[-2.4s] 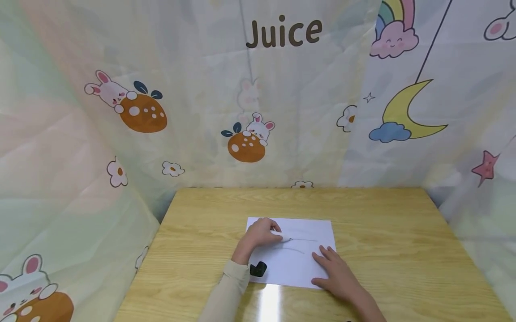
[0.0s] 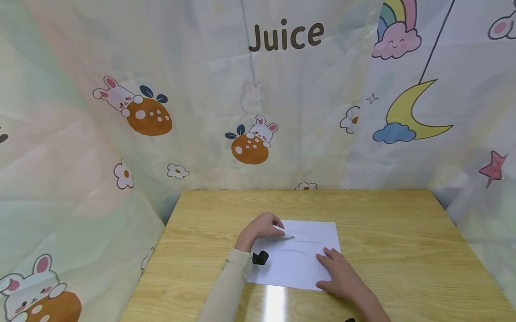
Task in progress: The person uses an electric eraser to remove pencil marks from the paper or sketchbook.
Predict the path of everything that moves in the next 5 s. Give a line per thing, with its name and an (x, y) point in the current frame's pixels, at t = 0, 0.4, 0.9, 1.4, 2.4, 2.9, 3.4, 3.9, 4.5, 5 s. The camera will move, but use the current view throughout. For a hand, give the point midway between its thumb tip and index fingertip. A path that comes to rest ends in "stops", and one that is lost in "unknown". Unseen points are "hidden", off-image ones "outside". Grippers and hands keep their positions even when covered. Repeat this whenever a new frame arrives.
white electric eraser: (283, 232) (283, 233) (284, 233) (286, 234) (289, 236) (288, 234) (289, 233) (288, 232) (294, 234) (295, 234)

